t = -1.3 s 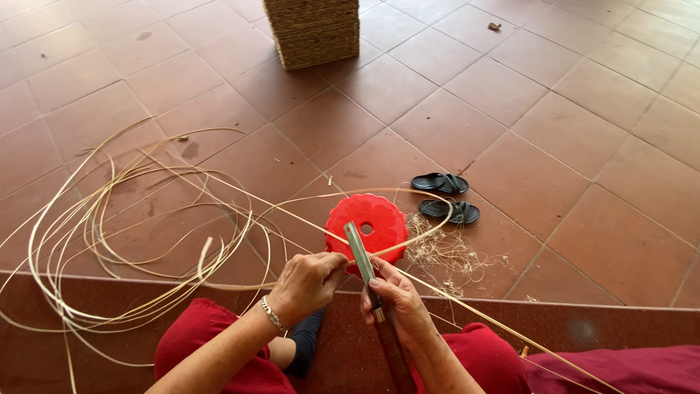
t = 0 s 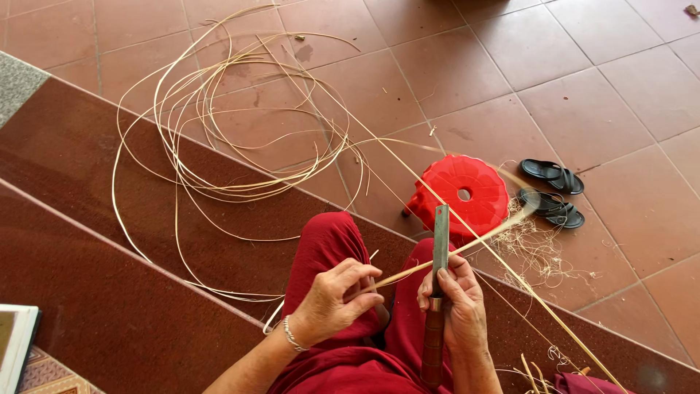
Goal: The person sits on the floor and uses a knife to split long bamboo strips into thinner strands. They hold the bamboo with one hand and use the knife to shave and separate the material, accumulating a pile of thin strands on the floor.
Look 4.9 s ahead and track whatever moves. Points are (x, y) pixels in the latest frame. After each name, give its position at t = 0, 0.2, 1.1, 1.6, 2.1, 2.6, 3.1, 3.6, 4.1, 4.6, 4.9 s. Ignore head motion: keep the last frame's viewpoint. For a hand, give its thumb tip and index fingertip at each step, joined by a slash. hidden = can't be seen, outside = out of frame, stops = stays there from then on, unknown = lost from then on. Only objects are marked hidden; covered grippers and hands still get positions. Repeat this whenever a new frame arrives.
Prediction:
knife with wooden handle: (436, 295) (432, 299) (477, 314) (421, 313) (443, 308) (416, 309) (418, 309) (446, 303) (439, 303) (403, 315) (404, 312)
long flexible bamboo strip: (410, 273) (406, 274) (417, 297) (391, 292) (370, 292) (365, 292) (373, 293) (353, 294) (353, 303) (376, 298) (353, 309)
left hand: (378, 299)/(377, 275) (378, 283)/(375, 279) (312, 237)/(307, 212) (369, 305)/(369, 303) (292, 317)/(296, 312) (322, 317)/(328, 296) (340, 307)/(344, 304) (284, 315)/(292, 311) (310, 327)/(318, 304) (366, 307)/(371, 303) (334, 325)/(341, 322)
right hand: (443, 271)/(438, 256) (439, 276)/(433, 261) (489, 292)/(485, 277) (422, 292)/(418, 281) (448, 283)/(445, 271) (416, 285)/(414, 277) (419, 288)/(417, 280) (452, 278)/(453, 268) (444, 277)/(444, 266) (404, 295)/(400, 284) (406, 291)/(403, 282)

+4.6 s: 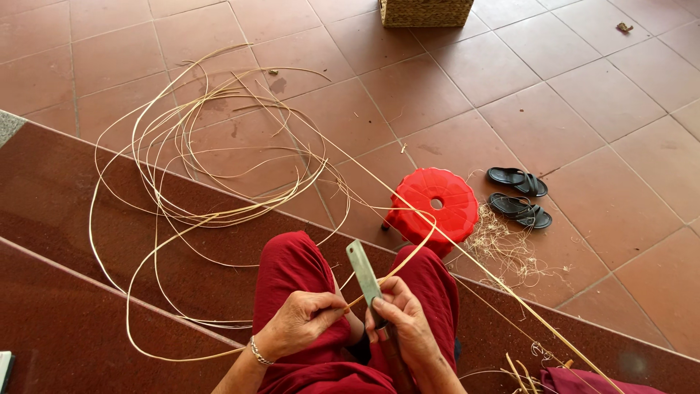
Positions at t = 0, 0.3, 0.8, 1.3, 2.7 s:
knife with wooden handle: (380, 317) (380, 314) (405, 296) (440, 280) (412, 305)
long flexible bamboo strip: (352, 303) (331, 316) (291, 330) (300, 287) (258, 331)
left hand: (343, 313)/(348, 309) (314, 334)/(320, 331) (262, 350)/(271, 345) (289, 303)/(294, 294) (353, 284)/(355, 276)
right hand: (379, 298)/(375, 289) (380, 294)/(378, 286) (405, 271)/(402, 261) (441, 253)/(434, 225) (413, 284)/(412, 261)

